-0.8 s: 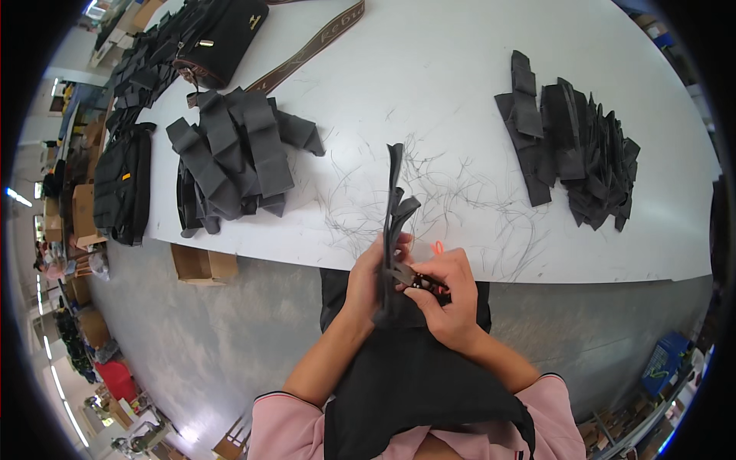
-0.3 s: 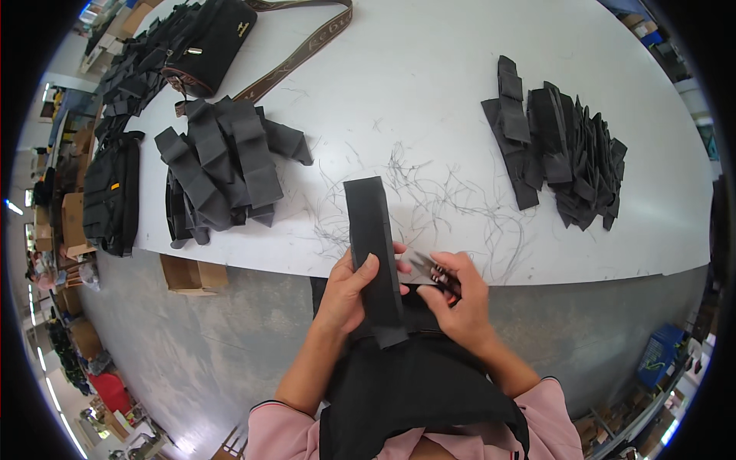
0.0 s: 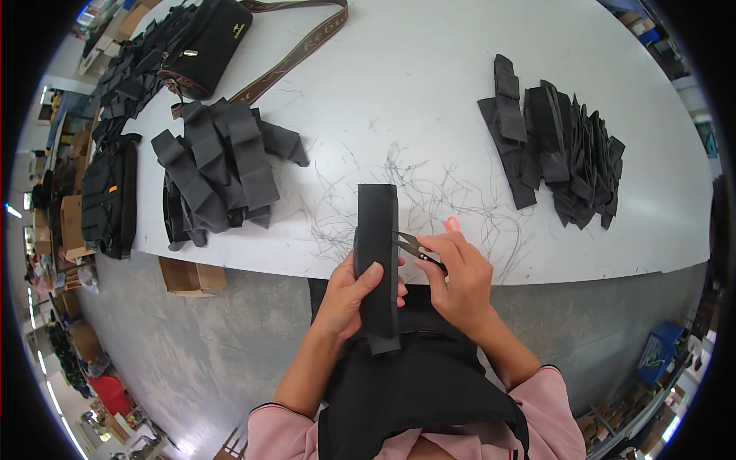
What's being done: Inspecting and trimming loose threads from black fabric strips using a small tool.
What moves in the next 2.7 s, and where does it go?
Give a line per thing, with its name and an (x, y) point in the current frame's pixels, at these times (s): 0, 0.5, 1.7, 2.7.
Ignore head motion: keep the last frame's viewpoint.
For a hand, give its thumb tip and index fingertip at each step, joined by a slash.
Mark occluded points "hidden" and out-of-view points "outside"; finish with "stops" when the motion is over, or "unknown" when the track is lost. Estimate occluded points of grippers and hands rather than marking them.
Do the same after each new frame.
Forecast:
black fabric strip: (377, 267) (378, 270) (386, 277) (386, 298)
thread snips with orange loop: (423, 252) (429, 255) (411, 257) (441, 247)
left hand: (380, 260)/(390, 253) (378, 265)/(390, 260) (395, 280)/(397, 261) (388, 269)/(409, 243)
right hand: (424, 259)/(425, 240) (431, 263)/(431, 246) (414, 263)/(414, 245) (449, 248)/(443, 227)

